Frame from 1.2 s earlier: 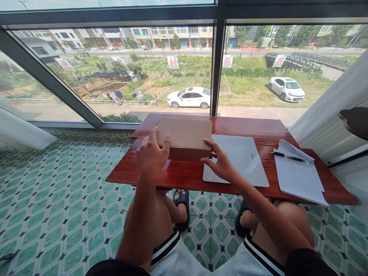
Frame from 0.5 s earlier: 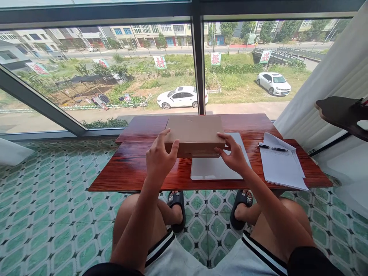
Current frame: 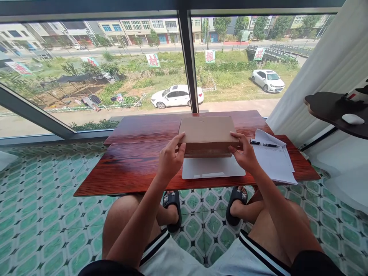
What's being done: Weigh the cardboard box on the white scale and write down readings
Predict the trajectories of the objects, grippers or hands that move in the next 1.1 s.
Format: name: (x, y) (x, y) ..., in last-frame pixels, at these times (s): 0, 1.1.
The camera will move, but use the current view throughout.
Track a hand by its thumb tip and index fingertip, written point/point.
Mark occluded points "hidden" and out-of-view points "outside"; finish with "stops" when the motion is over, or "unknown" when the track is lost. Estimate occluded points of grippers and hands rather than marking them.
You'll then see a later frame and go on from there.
brown cardboard box: (208, 134) (218, 138)
left hand: (184, 144)/(184, 134) (195, 147)/(195, 138)
right hand: (229, 147)/(230, 134) (238, 150)/(239, 138)

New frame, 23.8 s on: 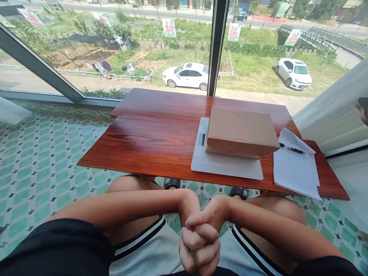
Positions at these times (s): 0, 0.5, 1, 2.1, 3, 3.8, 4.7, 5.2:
brown cardboard box: (241, 132) (241, 132) (241, 132) (240, 134) (234, 130) (176, 116) (151, 124) (150, 125)
right hand: (194, 224)/(208, 240) (190, 183)/(195, 184) (228, 173)/(222, 149) (272, 146)/(273, 137) (254, 146)/(262, 136) (199, 136)/(212, 127) (175, 139)/(185, 127) (176, 140)/(183, 130)

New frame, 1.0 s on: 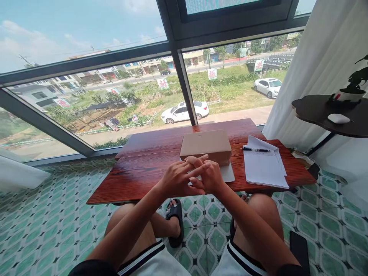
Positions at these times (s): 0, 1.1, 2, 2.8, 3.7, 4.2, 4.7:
brown cardboard box: (206, 146) (205, 148) (197, 146) (155, 147) (141, 156) (140, 158) (138, 158)
left hand: (205, 195)/(210, 163) (185, 155)/(184, 146) (180, 154)/(177, 143) (134, 152)/(138, 146) (122, 159)/(126, 154) (123, 162)/(126, 157) (118, 162)/(120, 154)
right hand: (186, 175)/(186, 161) (227, 151)/(233, 144) (213, 154)/(224, 145) (174, 156)/(185, 148) (160, 164)/(168, 154) (161, 165)/(166, 156) (172, 163)/(174, 152)

